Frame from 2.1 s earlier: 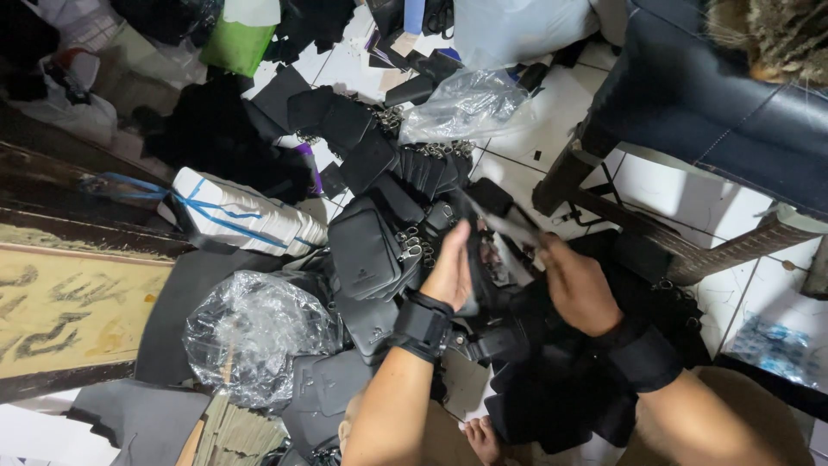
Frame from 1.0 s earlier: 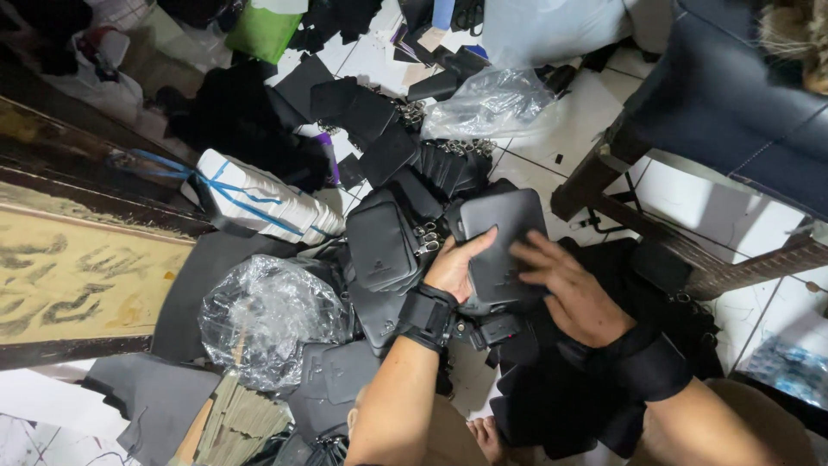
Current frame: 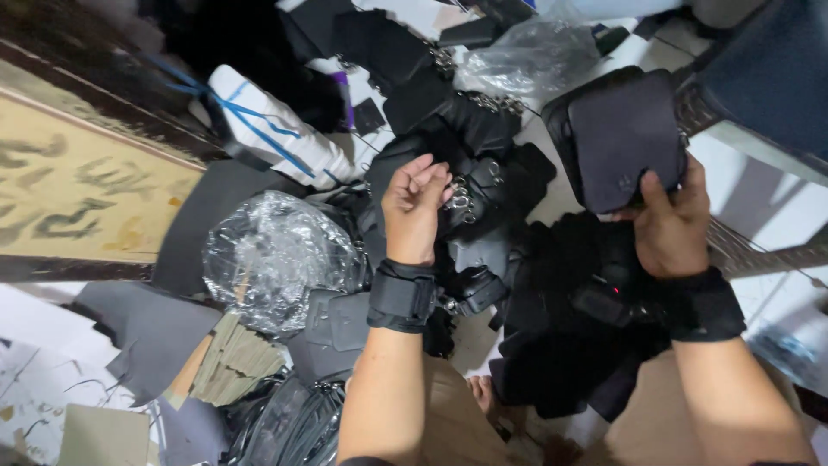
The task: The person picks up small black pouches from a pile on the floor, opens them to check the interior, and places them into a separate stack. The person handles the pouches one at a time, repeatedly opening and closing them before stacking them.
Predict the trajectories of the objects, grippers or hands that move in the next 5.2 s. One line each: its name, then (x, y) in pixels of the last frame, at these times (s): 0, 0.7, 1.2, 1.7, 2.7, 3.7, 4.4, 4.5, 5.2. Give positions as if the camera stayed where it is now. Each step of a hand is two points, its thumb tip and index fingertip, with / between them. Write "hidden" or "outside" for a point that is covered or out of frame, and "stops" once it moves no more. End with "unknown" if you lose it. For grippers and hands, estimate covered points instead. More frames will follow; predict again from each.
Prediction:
stack of black pouches: (618, 140) (595, 231) (598, 244) (550, 183) (527, 198) (550, 186) (576, 243) (584, 242) (570, 254)
pair of black pouches: hidden hidden hidden hidden (540, 301) (618, 264) (598, 251) (601, 249) (574, 261)
left hand: (439, 174)/(431, 160) (484, 186)/(476, 171) (514, 201)/(510, 183) (549, 195)/(537, 168) (527, 207)/(524, 179) (528, 204)/(541, 181) (570, 241)/(573, 218) (565, 235)/(570, 212) (560, 259)/(559, 221)
right hand: (651, 181)/(666, 149) (618, 241)/(635, 233) (619, 253)/(635, 247) (591, 213)/(593, 186) (552, 302)/(549, 275) (681, 267)/(680, 204) (623, 249)/(622, 198) (631, 236)/(645, 193) (593, 233)/(598, 202)

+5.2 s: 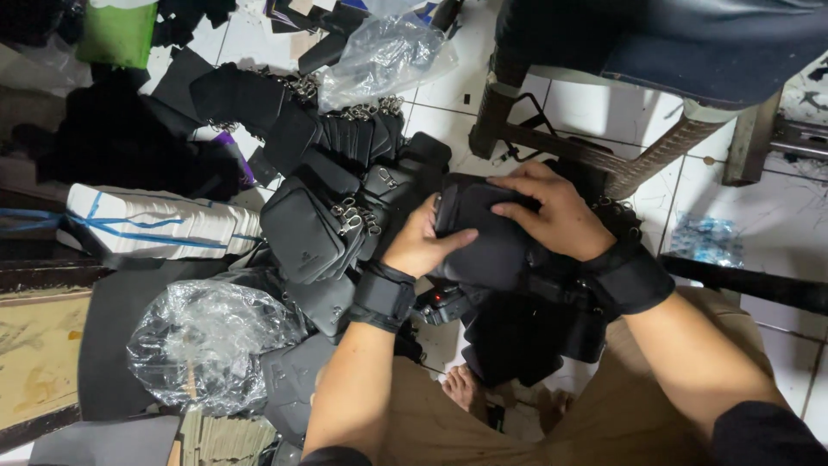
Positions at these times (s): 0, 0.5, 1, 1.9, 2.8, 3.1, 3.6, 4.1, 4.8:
stack of black pouches: (484, 233) (419, 194) (429, 208) (452, 201) (448, 202) (437, 210) (437, 226) (414, 208) (400, 203)
black embossed pouches: hidden (462, 274) (466, 291) (508, 202) (563, 157) (495, 202) (450, 221) hidden hidden
bunch of black pouches with clasps: hidden hidden hidden hidden hidden hidden (491, 359) (487, 349) (494, 281)
left hand: (477, 240)/(469, 205) (418, 201)/(400, 177) (428, 211)/(408, 187) (472, 217)/(459, 188) (437, 201)/(418, 188) (449, 217)/(428, 188) (440, 238)/(414, 203) (409, 226)/(380, 188) (398, 222)/(367, 187)
right hand: (496, 208)/(492, 179) (474, 293)/(468, 253) (475, 309)/(481, 270) (528, 207)/(532, 158) (596, 143)/(591, 137) (505, 191)/(503, 175) (496, 207)/(500, 194) (498, 353)/(456, 320) (504, 291)/(502, 266)

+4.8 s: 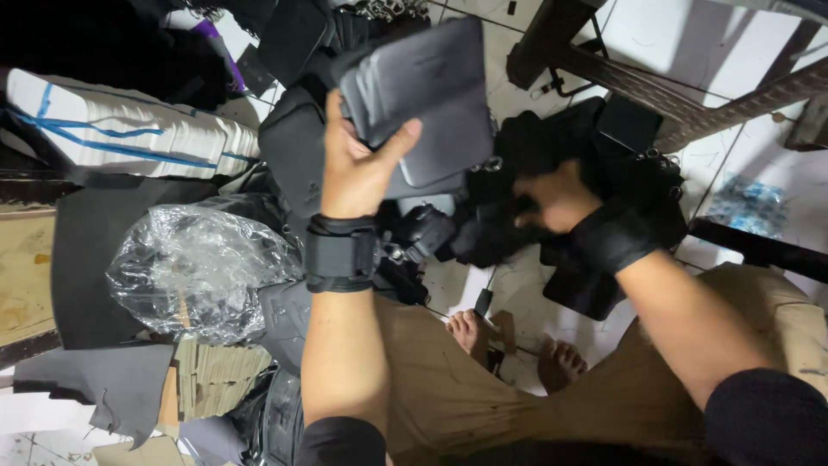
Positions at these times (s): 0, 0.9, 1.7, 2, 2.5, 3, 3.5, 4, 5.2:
stack of black pouches: (418, 106) (402, 90) (454, 143) (452, 134) (494, 148) (509, 140) (522, 142) (515, 148) (506, 174)
bunch of black pouches with clasps: (511, 214) (669, 32) (585, 69) (552, 108) (533, 153) (564, 130) (572, 132) (612, 89) (506, 169)
left hand: (414, 131)/(376, 84) (398, 115)/(354, 68) (470, 140)/(438, 100) (455, 141)/(426, 113) (473, 144)/(449, 115) (470, 156)/(457, 119) (480, 164)/(475, 120) (465, 167)/(460, 127) (466, 191)/(452, 156)
right hand: (522, 225)/(521, 196) (699, 70)/(724, 15) (605, 83)/(622, 60) (560, 131)/(573, 77) (534, 154)/(543, 104) (574, 106)/(574, 87) (660, 31)/(622, 54) (699, 19)/(692, 26) (533, 173)/(532, 138)

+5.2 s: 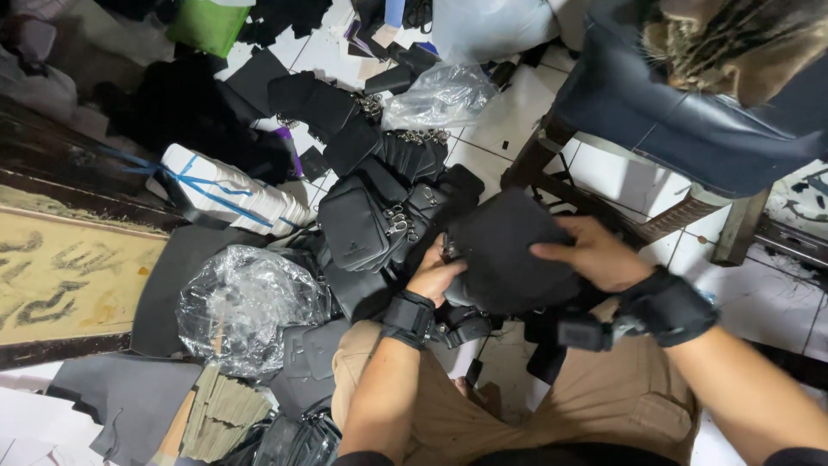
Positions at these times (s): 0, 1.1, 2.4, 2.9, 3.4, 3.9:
stack of black pouches: (507, 254) (494, 253) (499, 270) (497, 276) (527, 256) (537, 190)
bunch of black pouches with clasps: (512, 246) (602, 191) (510, 260) hidden hidden hidden
left hand: (473, 264)/(465, 236) (473, 258)/(464, 237) (505, 268)/(468, 234) (515, 269)/(479, 239) (513, 235)/(500, 220) (458, 224)/(460, 213)
right hand: (530, 253)/(529, 230) (625, 209)/(618, 186) (507, 272)/(529, 235) (507, 273)/(524, 234) (552, 254)/(555, 234) (556, 185)/(565, 188)

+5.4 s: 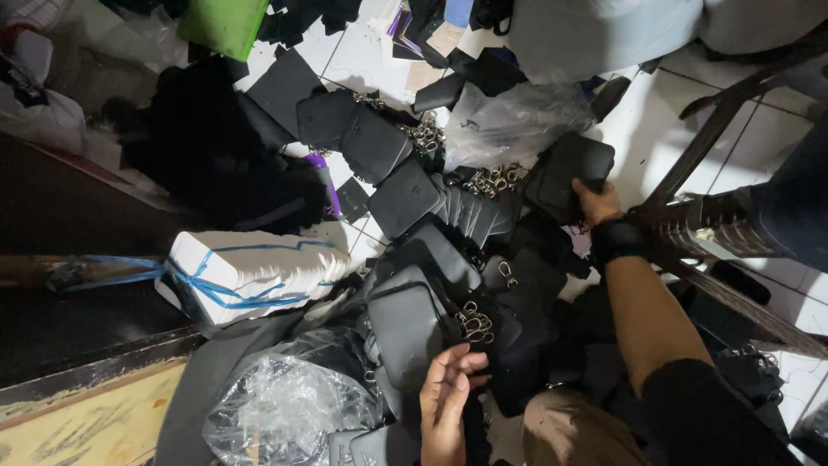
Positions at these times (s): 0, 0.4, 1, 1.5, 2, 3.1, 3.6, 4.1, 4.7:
stack of black pouches: (569, 176) (558, 209) stops
dark grey logo pouches: hidden hidden hidden hidden (622, 392) (655, 412) (663, 463) (539, 434) (504, 427)
left hand: (464, 377)/(468, 347) (474, 383)/(476, 348) (499, 428)/(499, 388) outside/(522, 433) outside/(483, 434) (359, 327)/(386, 345) (458, 447)/(458, 430) (442, 433)/(442, 397) (499, 457)/(484, 415)
right hand: (576, 183)/(589, 185) (587, 236)/(598, 216) (700, 375)/(709, 365) (670, 441)/(713, 419) (639, 418)/(631, 400) (671, 431)/(690, 397) outside/(686, 414) outside/(644, 438) (646, 439)/(664, 440)

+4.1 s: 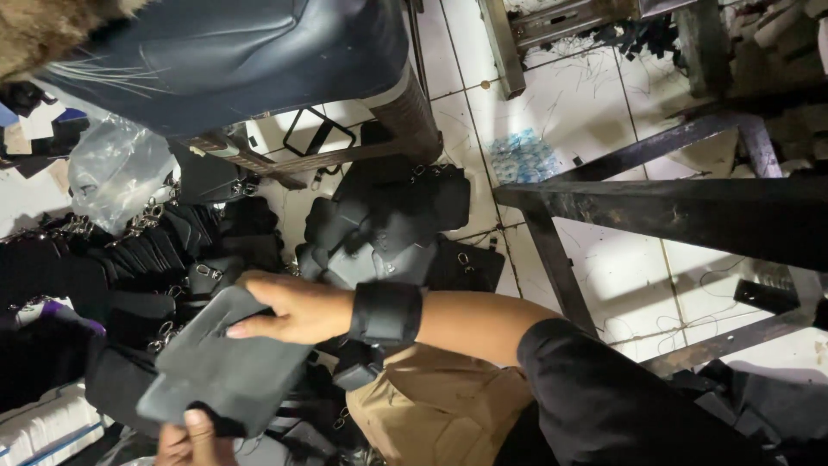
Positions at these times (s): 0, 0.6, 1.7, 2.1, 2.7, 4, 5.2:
dark grey logo pouches: (226, 365) (203, 384) (202, 390) (203, 397) (218, 378) (240, 364) (247, 326)
small black pouch: (466, 269) (466, 269) (440, 278) (450, 282) (446, 260) hidden hidden
left hand: (196, 420)/(192, 394) (203, 410)/(175, 395) (198, 419)/(185, 408) (200, 424)/(205, 435) (215, 407)/(209, 397) (237, 391)/(215, 378) (243, 347)/(227, 347)
right hand: (240, 333)/(245, 313) (424, 247)/(433, 236) (448, 266)/(450, 260) (466, 289)/(460, 273) (462, 291)/(458, 280) (416, 201)/(434, 164) (430, 190)/(431, 180)

